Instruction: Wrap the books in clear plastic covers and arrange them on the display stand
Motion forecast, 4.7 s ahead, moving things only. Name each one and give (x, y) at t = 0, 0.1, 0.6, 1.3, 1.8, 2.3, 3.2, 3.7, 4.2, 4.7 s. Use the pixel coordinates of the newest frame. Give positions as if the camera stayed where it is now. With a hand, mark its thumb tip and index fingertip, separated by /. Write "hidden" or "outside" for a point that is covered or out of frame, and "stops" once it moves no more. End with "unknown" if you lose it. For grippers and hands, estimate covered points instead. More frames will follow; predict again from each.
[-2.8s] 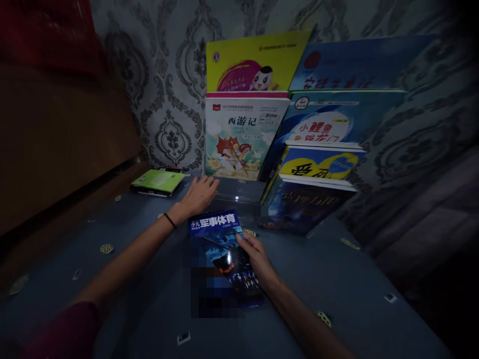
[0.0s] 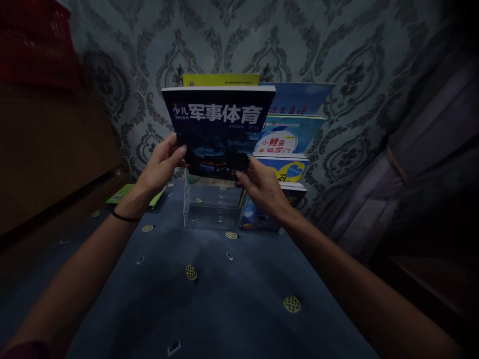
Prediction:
dark blue military sports book: (218, 136) (217, 145) (208, 165) (212, 170) (210, 178) (209, 178) (210, 178) (209, 177) (209, 180) (209, 182)
left hand: (193, 149)/(195, 138) (195, 154)/(196, 145) (192, 170)/(191, 165) (191, 172)/(193, 170) (187, 178)/(188, 174) (189, 180)/(187, 176) (189, 178)/(188, 169) (189, 179)/(188, 170) (189, 182)/(188, 173) (188, 185)/(187, 179)
right hand: (234, 175)/(228, 164) (233, 177)/(227, 166) (225, 187)/(222, 182) (228, 190)/(226, 185) (228, 189)/(228, 183) (228, 183)/(230, 177) (224, 188)/(227, 180) (223, 190)/(225, 180) (227, 194)/(226, 183) (231, 202)/(226, 193)

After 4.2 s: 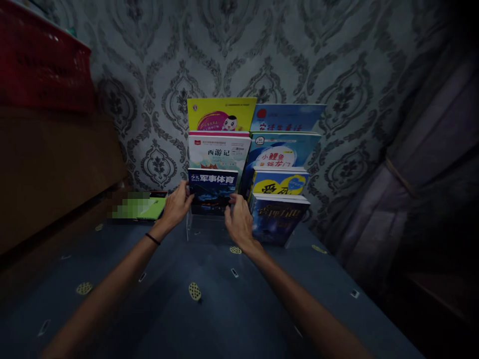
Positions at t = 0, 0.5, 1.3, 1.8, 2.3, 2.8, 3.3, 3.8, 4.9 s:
green book with guitar boy cover: (140, 208) (140, 208) (140, 208) (140, 208) (142, 208) (135, 232) (154, 350) outside (174, 354)
left hand: (191, 195)/(190, 186) (191, 198)/(190, 192) (161, 222)/(161, 216) (154, 220)/(152, 214) (158, 216)/(151, 217) (152, 234)/(146, 238) outside (146, 338)/(153, 311) outside/(183, 346)
right hand: (229, 207)/(228, 196) (233, 216)/(228, 206) (289, 246)/(297, 230) (280, 252)/(287, 236) (280, 255)/(289, 240) (281, 258)/(286, 243) (239, 301)/(237, 305) (186, 350)/(177, 318) (183, 349)/(169, 324)

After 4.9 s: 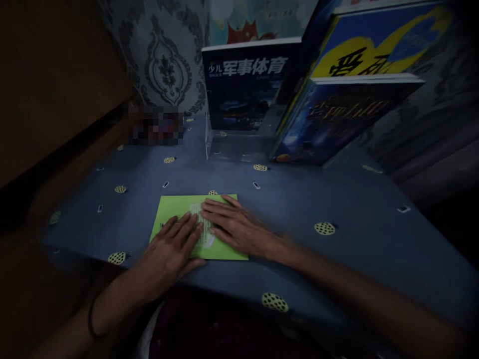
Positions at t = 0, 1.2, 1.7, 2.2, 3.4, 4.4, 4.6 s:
green book with guitar boy cover: (198, 226) (187, 221) (187, 226) (194, 225) (202, 225) (206, 212) (206, 223)
left hand: (205, 261)/(206, 227) (154, 200)/(168, 198) (151, 197)/(164, 194) (164, 207)/(169, 196) (217, 263)/(235, 241) (189, 189)/(187, 187) (185, 205)/(182, 204)
right hand: (207, 229)/(194, 215) (157, 254)/(148, 249) (166, 212)/(161, 208) (175, 206)/(174, 201) (241, 205)/(232, 195) (232, 178)/(230, 185) (241, 180)/(240, 185)

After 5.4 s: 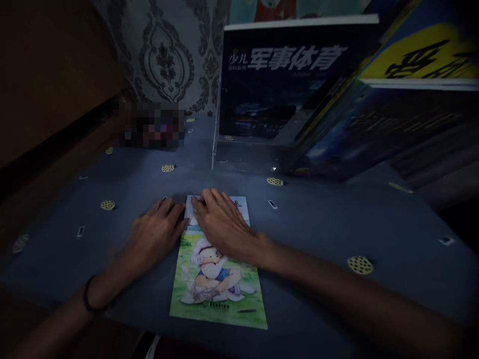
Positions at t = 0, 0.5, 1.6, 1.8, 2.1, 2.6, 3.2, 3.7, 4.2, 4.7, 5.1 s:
green book with guitar boy cover: (218, 257) (217, 255) (218, 254) (217, 253) (215, 255) (194, 246) (198, 246) (202, 237) (213, 235) stops
left hand: (184, 218)/(182, 208) (197, 216)/(201, 204) (209, 253)/(226, 240) (202, 251)/(217, 236) (201, 249)/(215, 233) (191, 222)/(208, 211) (236, 243)/(244, 224) (236, 241)/(242, 225) (243, 239)/(245, 227) stops
right hand: (199, 211)/(193, 210) (248, 212)/(240, 206) (236, 260)/(227, 251) (191, 341)/(179, 317) (238, 328)/(219, 311) outside/(202, 340) (262, 235)/(247, 230) (265, 233)/(249, 230) (270, 234)/(255, 233) (270, 236)/(253, 232) (268, 238)/(254, 240)

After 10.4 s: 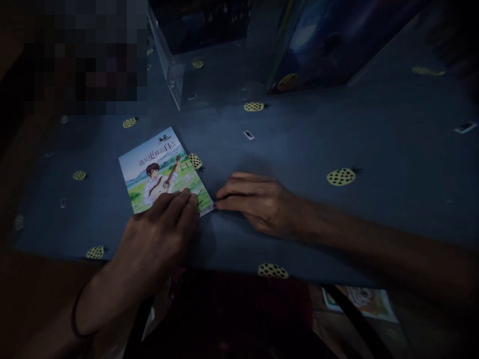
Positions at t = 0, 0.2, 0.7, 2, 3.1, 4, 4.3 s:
green book with guitar boy cover: (165, 181) (165, 181) (165, 181) (164, 181) (160, 189) stops
left hand: (186, 215)/(201, 200) (183, 215)/(200, 199) (178, 215)/(196, 198) (172, 219)/(196, 198) (164, 172)/(176, 153) (162, 157)/(168, 139) (147, 158)/(153, 141)
right hand: (229, 197)/(213, 212) (223, 203)/(215, 213) (226, 201)/(218, 213) (229, 201)/(206, 206) (226, 212)/(208, 212) (144, 208)/(113, 195) (176, 193)/(155, 178)

